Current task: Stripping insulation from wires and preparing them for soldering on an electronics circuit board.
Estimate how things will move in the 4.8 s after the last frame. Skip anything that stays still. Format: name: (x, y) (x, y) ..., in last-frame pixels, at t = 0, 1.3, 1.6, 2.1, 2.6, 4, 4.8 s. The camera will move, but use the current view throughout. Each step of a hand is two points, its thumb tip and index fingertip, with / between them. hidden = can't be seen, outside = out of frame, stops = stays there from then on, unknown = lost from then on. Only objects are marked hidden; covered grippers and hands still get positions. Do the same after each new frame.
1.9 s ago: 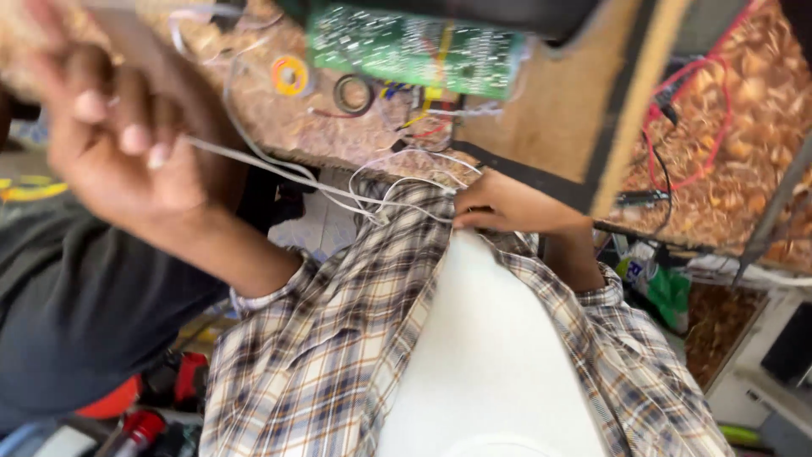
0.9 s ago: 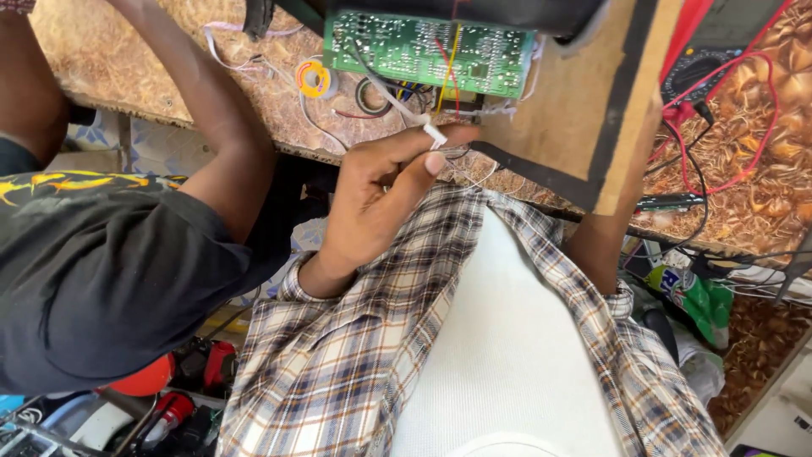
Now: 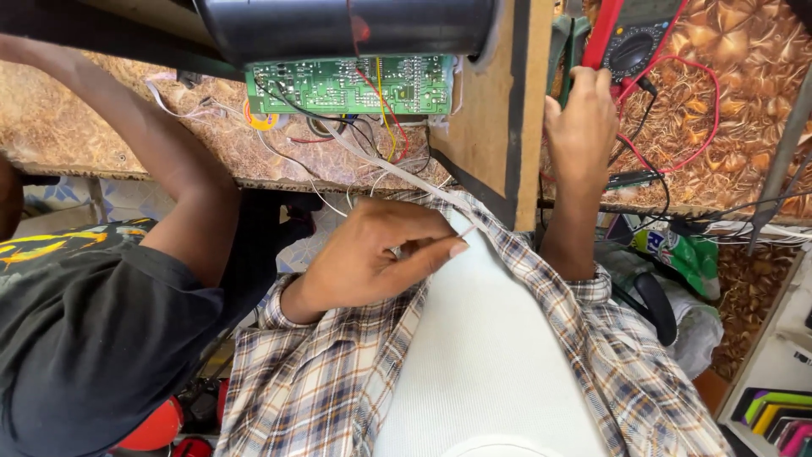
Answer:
white ribbon wire with connector: (412, 182) (401, 238) (475, 273) (561, 232) (567, 191) (549, 175) (548, 177)
green-handled wire cutters: (568, 48) hidden (600, 29) (693, 165) (586, 201) (570, 197) (568, 197)
left hand: (462, 245)/(449, 253) (403, 259)/(397, 264) (475, 308)/(447, 305) (552, 258)/(523, 264) (561, 213)/(544, 224) (537, 197)/(526, 202) (537, 204)/(534, 197)
right hand: (547, 97)/(570, 78) (588, 35)/(597, 17) (578, 55)/outside (667, 171)/(681, 116) (563, 210)/(565, 172) (545, 206)/(555, 166) (543, 204)/(551, 166)

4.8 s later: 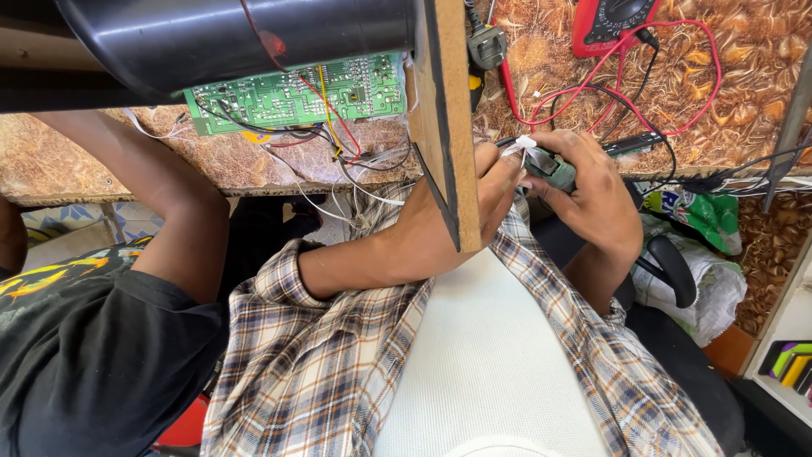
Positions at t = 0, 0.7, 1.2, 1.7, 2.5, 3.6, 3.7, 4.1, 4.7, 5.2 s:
white ribbon wire with connector: (521, 152) (520, 151) (520, 153) (521, 154) (518, 156) (527, 162) (527, 161) (529, 165) (530, 170) (535, 174)
left hand: (513, 183)/(509, 176) (511, 180)/(514, 168) (509, 181)/(510, 176) (509, 183)/(513, 177) (509, 185)/(512, 177) (515, 191)/(524, 184) (514, 186)/(523, 183) (519, 188)/(535, 182) (519, 192)/(534, 190) (525, 194)/(545, 192)
right hand: (526, 179)/(530, 137) (518, 181)/(523, 135) (519, 180)/(523, 135) (509, 179)/(517, 138) (503, 167)/(515, 139) (506, 149)/(520, 139) (509, 162)/(520, 134) (511, 187)/(516, 132) (504, 192)/(512, 142) (518, 195)/(509, 136)

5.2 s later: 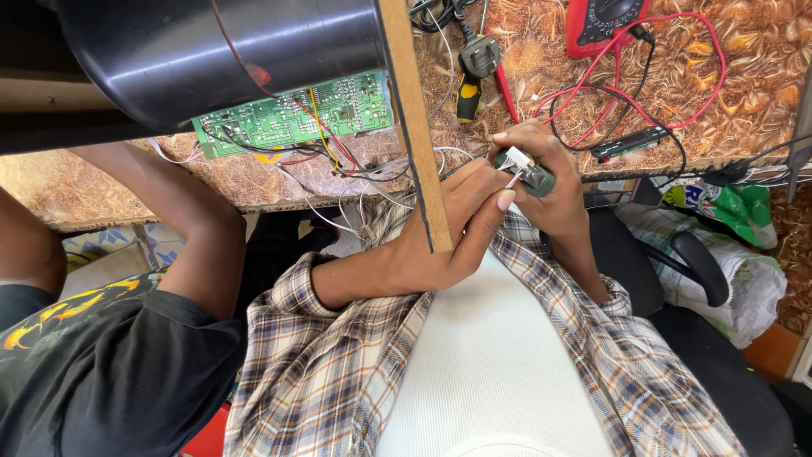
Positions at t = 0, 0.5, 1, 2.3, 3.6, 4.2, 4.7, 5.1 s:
white ribbon wire with connector: (515, 173) (514, 185) (504, 189) (521, 182) stops
green-handled wire cutters: (533, 176) (536, 99) (522, 66) (550, 191) stops
left hand: (505, 193)/(527, 190) (499, 206)/(511, 225) (488, 204)/(517, 231) (505, 195)/(531, 211) (513, 199)/(526, 214) (509, 194)/(530, 214) (514, 208)/(517, 216) (511, 206)/(515, 206)
right hand: (505, 195)/(496, 138) (499, 117)/(529, 84) (519, 90)/(537, 46) (514, 193)/(518, 150) (510, 196)/(518, 160) (520, 201)/(520, 157) (521, 206)/(524, 161) (520, 208)/(521, 160)

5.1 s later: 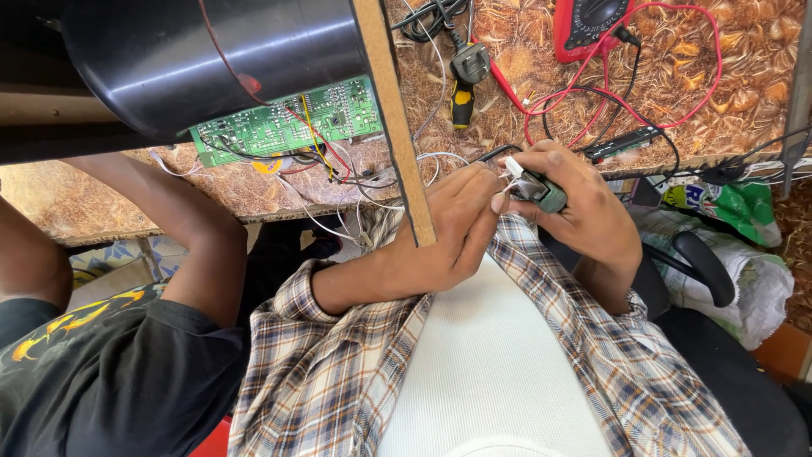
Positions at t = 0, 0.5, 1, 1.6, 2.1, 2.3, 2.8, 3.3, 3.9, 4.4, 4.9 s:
white ribbon wire with connector: (510, 182) (509, 180) (507, 181) (502, 190) (517, 191) (517, 194) (530, 195) (526, 192) (536, 188) stops
green-handled wire cutters: (542, 192) (540, 189) (537, 164) (522, 77) (539, 88) stops
left hand: (500, 201)/(505, 202) (499, 201)/(499, 211) (492, 192)/(510, 210) (485, 205)/(516, 228) (501, 202)/(531, 208) (493, 208)/(528, 206) (508, 215)/(538, 209) (500, 212)/(518, 219) (525, 183)/(539, 201) (522, 179)/(535, 201) (526, 190)/(539, 206)
right hand: (513, 206)/(513, 160) (504, 199)/(516, 168) (505, 181)/(509, 146) (517, 102)/(534, 51) (524, 205)/(526, 175) (526, 199)/(524, 179) (537, 195)/(543, 190) (530, 198)/(538, 187) (519, 215)/(527, 214) (523, 240)/(527, 229) (540, 189)/(543, 171)

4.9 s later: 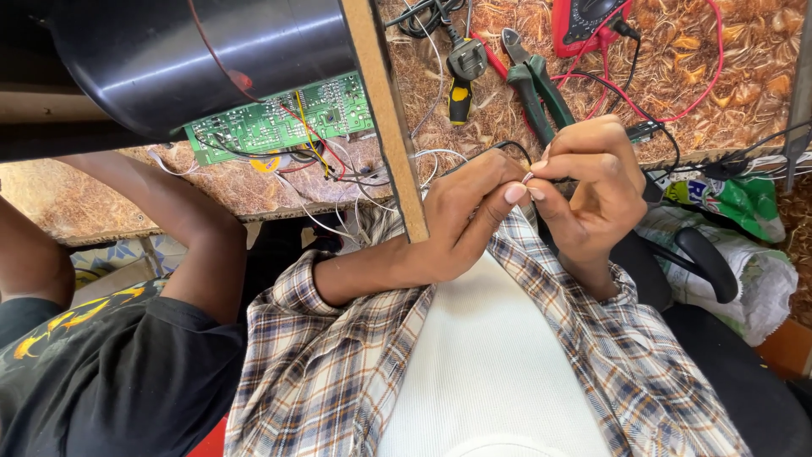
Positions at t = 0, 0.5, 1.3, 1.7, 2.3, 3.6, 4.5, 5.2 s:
white ribbon wire with connector: (528, 179) (521, 182) (502, 182) (508, 179) (505, 198) (515, 211) (519, 189) (499, 202)
green-handled wire cutters: (532, 80) (532, 80) (527, 83) (564, 160) (532, 174) (547, 173) stops
left hand: (517, 185)/(531, 202) (504, 173)/(523, 191) (492, 181)/(483, 207) (498, 171)/(489, 204) (497, 196)/(489, 222) (512, 209)/(537, 211) (514, 192)/(527, 190) (512, 197)/(525, 198)
right hand: (532, 184)/(535, 166) (518, 195)/(528, 185) (524, 116)/(550, 70) (515, 179)/(524, 156) (514, 163)/(524, 124) (502, 204)/(492, 187) (523, 151)/(543, 130) (528, 136)/(550, 131)

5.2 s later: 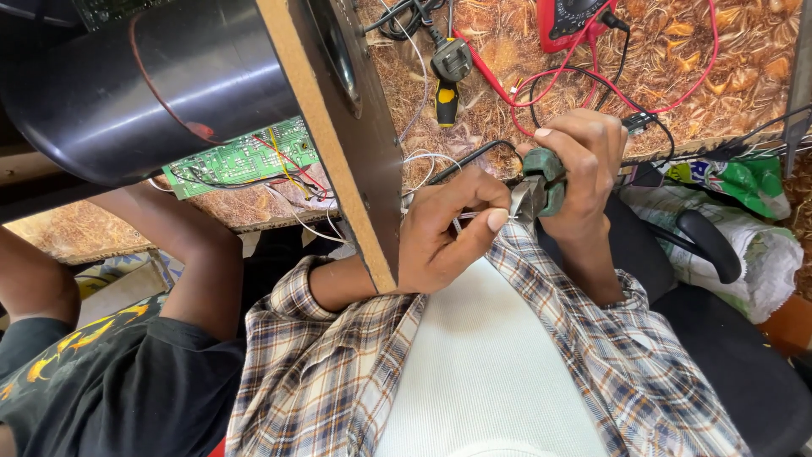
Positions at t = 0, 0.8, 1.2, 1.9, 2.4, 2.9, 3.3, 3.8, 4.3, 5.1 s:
white ribbon wire with connector: (487, 215) (517, 223) (508, 181) (522, 193) (526, 197) (525, 197) (523, 195) (523, 186) (500, 173) (495, 178)
green-handled wire cutters: (539, 185) (547, 179) (554, 168) (544, 181) (549, 179) (550, 179) (549, 179) (544, 177) (538, 174) (539, 172)
left hand: (500, 210)/(514, 209) (512, 202)/(527, 213) (495, 178)/(520, 189) (509, 191)/(514, 195) (521, 200)/(525, 202) (520, 199)/(531, 202) (518, 196)/(527, 203) (515, 191)/(524, 198) (512, 179)/(509, 180) (517, 188)/(511, 174)
right hand: (516, 140)/(538, 134) (509, 149)/(532, 151) (523, 149)/(540, 131) (521, 146)/(542, 137) (526, 134)/(550, 131) (529, 135)/(550, 131) (523, 134)/(547, 138) (492, 179)/(500, 156) (501, 161)/(538, 129) (499, 176)/(540, 137)

